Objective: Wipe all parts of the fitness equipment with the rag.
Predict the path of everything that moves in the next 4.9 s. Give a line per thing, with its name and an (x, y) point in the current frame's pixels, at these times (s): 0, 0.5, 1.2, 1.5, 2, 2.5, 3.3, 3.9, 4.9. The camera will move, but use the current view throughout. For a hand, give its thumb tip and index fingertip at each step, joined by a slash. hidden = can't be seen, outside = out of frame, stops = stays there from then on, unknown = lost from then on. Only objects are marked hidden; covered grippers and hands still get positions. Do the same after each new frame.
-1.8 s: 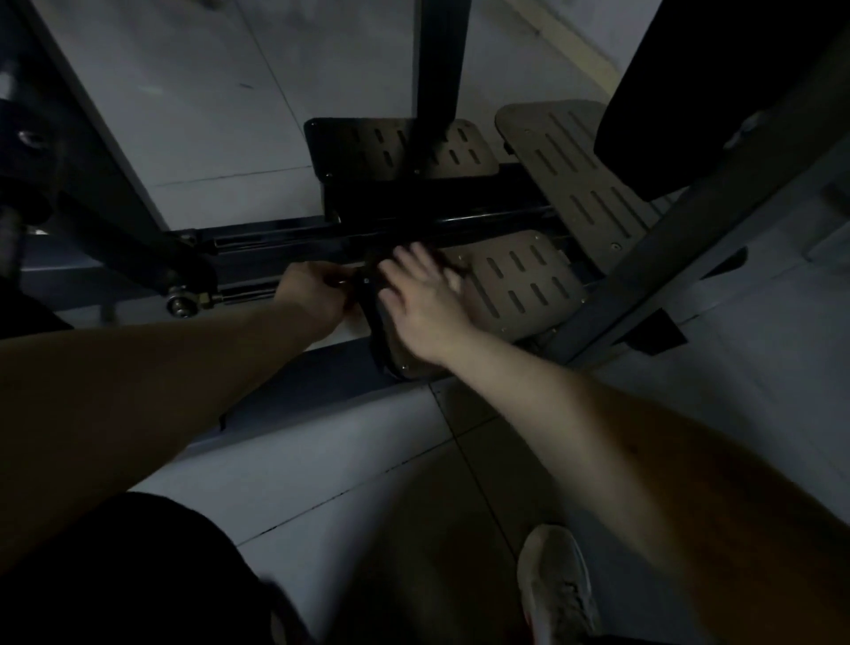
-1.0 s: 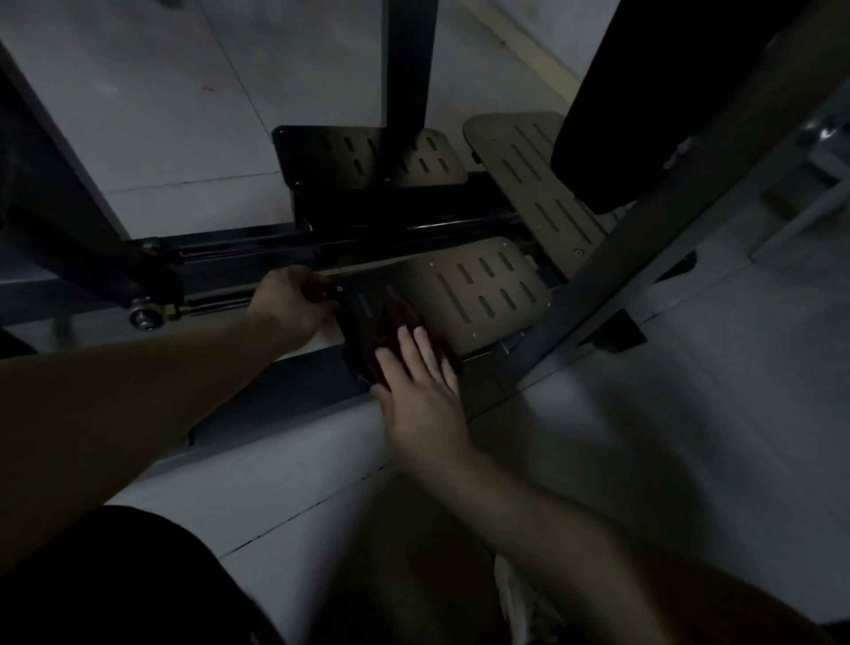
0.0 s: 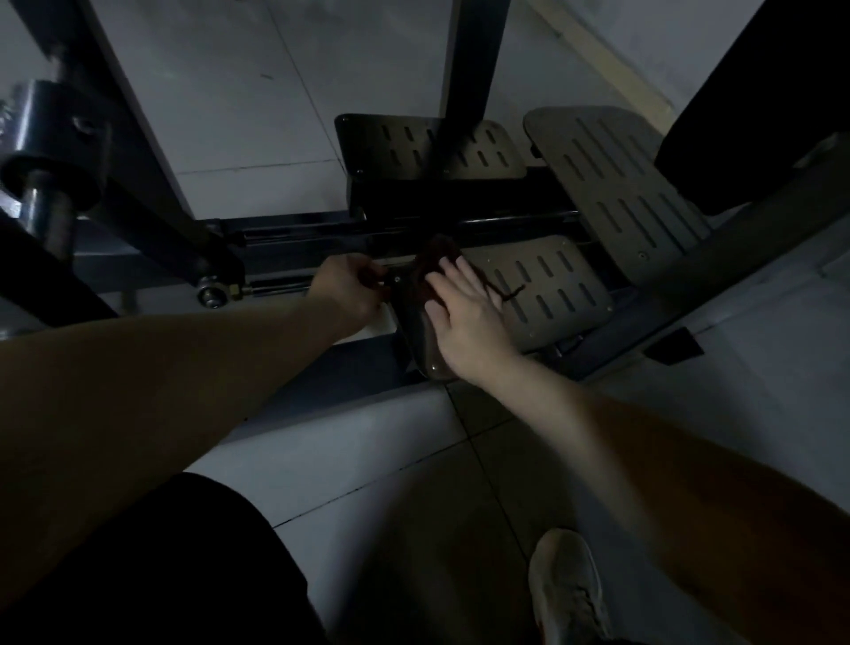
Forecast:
dark red rag: (446, 273) (422, 295) (521, 309) (449, 355) (481, 315) (483, 336) (468, 300) (484, 463) (479, 371)
left hand: (384, 291)/(385, 283) (379, 280)/(381, 284) (421, 303)/(394, 284) (410, 308)/(395, 276) (412, 310)/(399, 278) (415, 316)/(401, 282) (410, 314)/(397, 281) (404, 351)/(399, 307) (305, 470)/(299, 405)
right hand: (433, 301)/(428, 275) (416, 302)/(403, 278) (504, 337)/(504, 314) (456, 373)/(452, 347) (515, 297)/(505, 264) (488, 330)/(480, 298) (464, 306)/(452, 279) (487, 452)/(474, 427) (477, 384)/(479, 363)

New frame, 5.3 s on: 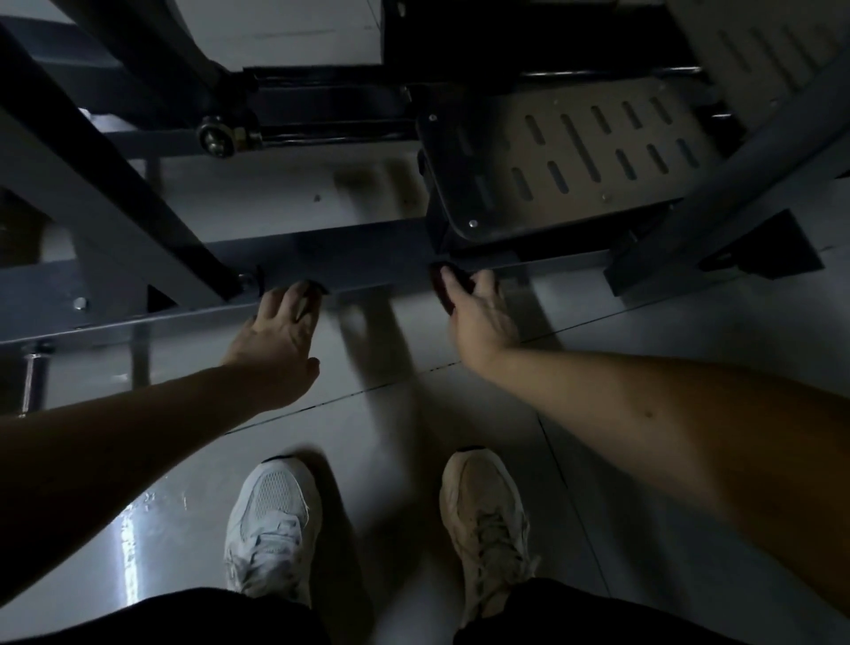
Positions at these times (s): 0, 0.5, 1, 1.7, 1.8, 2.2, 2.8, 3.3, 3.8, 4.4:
dark red rag: (450, 285) (364, 287) (295, 276) (377, 227) (351, 228) (404, 242) (341, 276) (202, 273) (181, 278) (259, 275)
left hand: (321, 358)/(314, 283) (306, 353)/(293, 283) (240, 324)/(196, 310) (136, 254)/(80, 248) (130, 252)/(80, 248) (107, 251)/(80, 251) (101, 252)/(78, 248) (68, 235)/(70, 232) (70, 230)/(72, 233) (65, 244)/(67, 231)
right hand: (451, 305)/(450, 263) (376, 314)/(359, 266) (334, 310)/(283, 273) (372, 272)/(368, 218) (340, 268)/(330, 220) (397, 293)/(387, 230) (337, 288)/(325, 260) (205, 299)/(195, 262) (177, 273)/(176, 233) (297, 298)/(256, 257)

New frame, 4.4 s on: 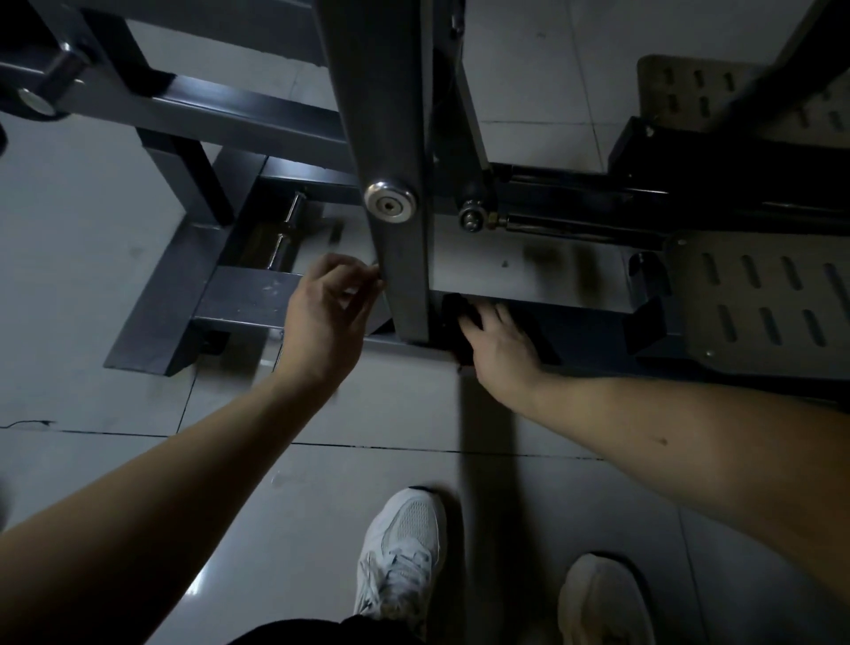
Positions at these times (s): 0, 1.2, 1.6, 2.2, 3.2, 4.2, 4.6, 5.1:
dark red rag: (461, 326) (442, 246) (445, 238) outside outside hidden hidden hidden
left hand: (377, 285)/(378, 274) (352, 121)/(380, 149) (317, 19)/(344, 39) outside unknown
right hand: (486, 355)/(463, 310) (437, 231)/(428, 242) (442, 240)/(429, 242) unknown

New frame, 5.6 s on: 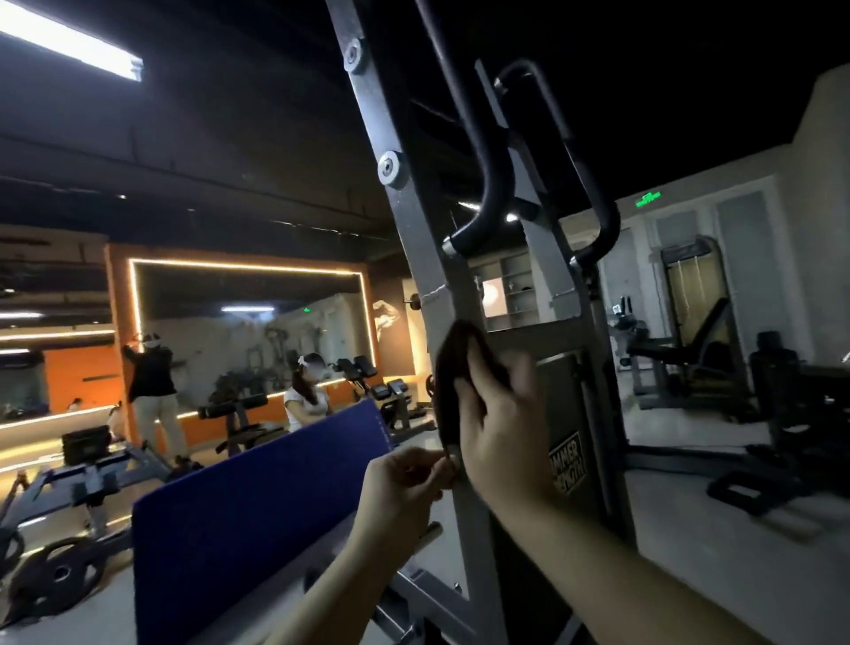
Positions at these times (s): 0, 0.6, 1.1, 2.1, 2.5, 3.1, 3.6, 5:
dark red rag: (460, 372) (401, 255) (396, 241) outside outside outside outside outside
left hand: (451, 464)/(456, 469) (445, 462)/(451, 463) (431, 421)/(432, 421) outside outside outside outside outside
right hand: (460, 378)/(469, 338) (414, 258)/(405, 236) (402, 242)/(394, 223) outside/(478, 623) outside/(499, 621) outside outside outside

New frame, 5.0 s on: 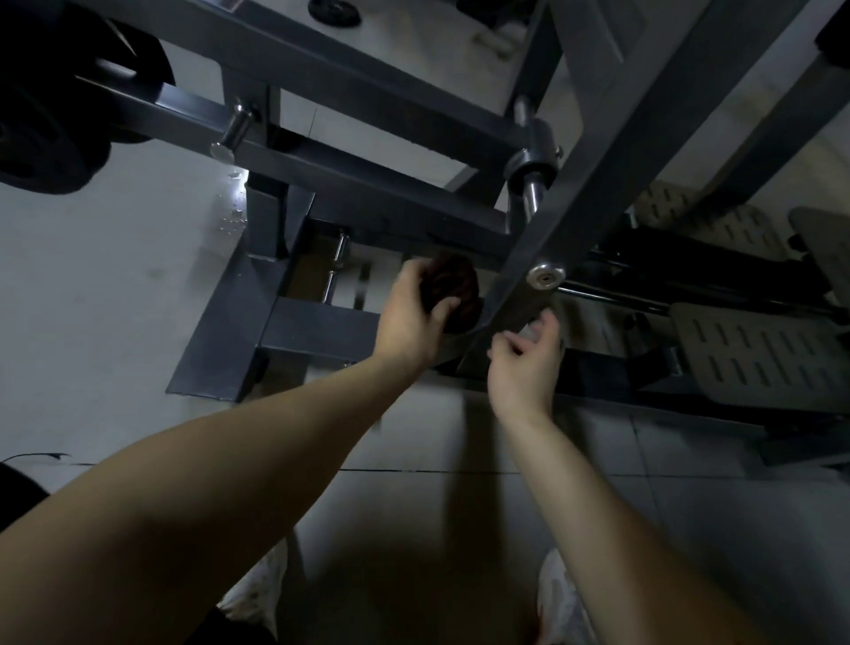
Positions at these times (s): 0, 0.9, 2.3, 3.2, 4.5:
dark red rag: (452, 290) (434, 325) outside hidden hidden
left hand: (452, 298)/(437, 269) (436, 334)/(442, 311) outside unknown
right hand: (498, 337)/(539, 308) (490, 337)/(535, 303) outside unknown

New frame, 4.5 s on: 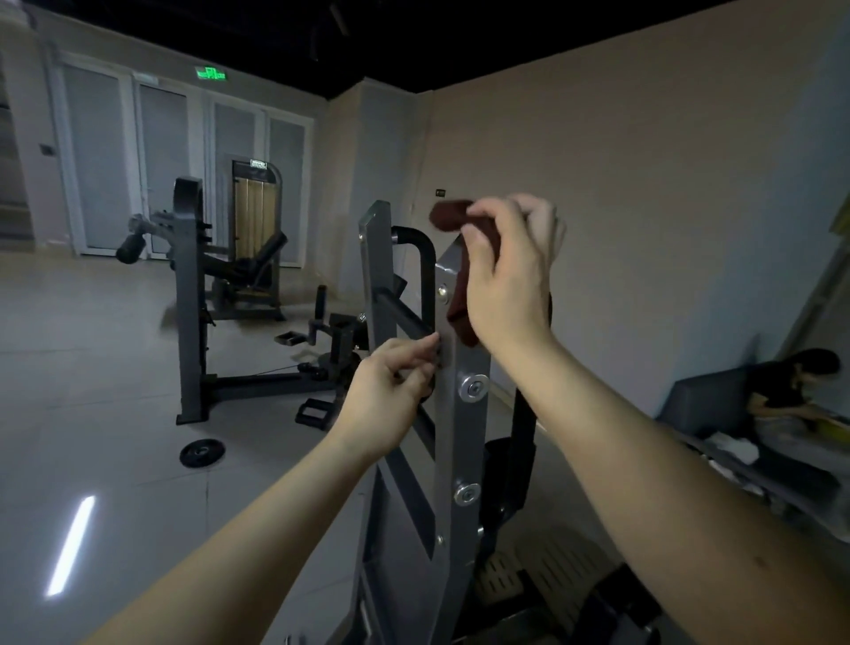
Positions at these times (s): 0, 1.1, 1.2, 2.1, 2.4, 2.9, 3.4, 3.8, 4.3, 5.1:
dark red rag: (467, 259) (471, 433) (483, 398) (452, 592) (452, 578) outside (410, 484) (471, 229) (433, 305) (444, 445)
left hand: (423, 366)/(436, 336) (433, 448)/(439, 423) (433, 443)/(438, 428) (421, 536)/(436, 498) (416, 539)/(434, 501) outside/(423, 619) (407, 487)/(383, 456) (460, 241)/(459, 220) (448, 324)/(443, 302) (442, 449)/(438, 423)
right hand: (473, 233)/(474, 215) (469, 434)/(479, 429) (487, 389)/(499, 381) (450, 587)/(468, 568) (443, 583)/(462, 560) (450, 609)/(447, 598) (467, 475)/(459, 446) (503, 319)/(503, 272) (490, 325)/(499, 276) (468, 437)/(478, 387)

